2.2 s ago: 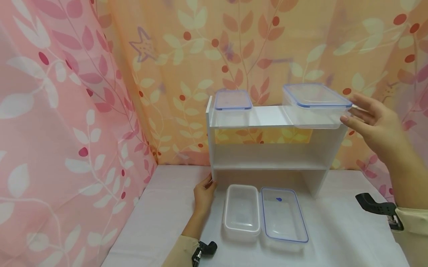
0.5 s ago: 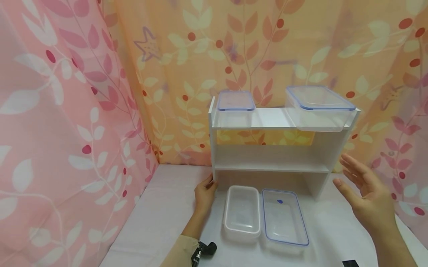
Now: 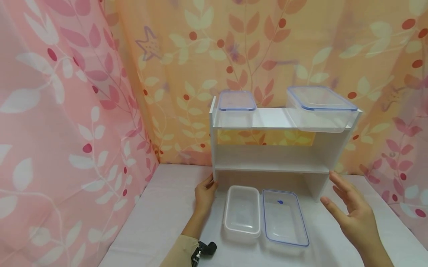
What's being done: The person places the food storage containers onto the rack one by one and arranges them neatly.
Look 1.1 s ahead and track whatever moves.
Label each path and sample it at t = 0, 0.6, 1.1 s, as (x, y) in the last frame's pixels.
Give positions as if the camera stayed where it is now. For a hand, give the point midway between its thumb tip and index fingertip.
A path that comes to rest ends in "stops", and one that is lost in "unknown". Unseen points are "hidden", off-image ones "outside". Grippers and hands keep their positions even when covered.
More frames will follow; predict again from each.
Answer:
right hand: (328, 190) (313, 207) unknown

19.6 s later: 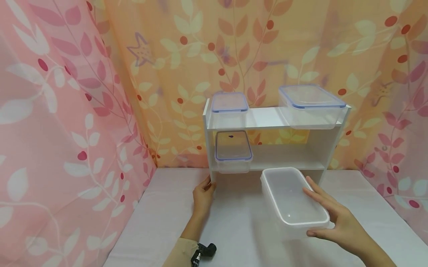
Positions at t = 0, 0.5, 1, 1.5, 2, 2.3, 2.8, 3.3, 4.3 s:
clear container with white-rimmed lid: (294, 200) (303, 189) (310, 176) (310, 166) (309, 156) (305, 152) (301, 149) (301, 148) (297, 148)
right hand: (309, 214) (319, 201) (325, 184) (325, 171) (321, 160) (316, 156) (311, 150) (310, 148) (306, 147)

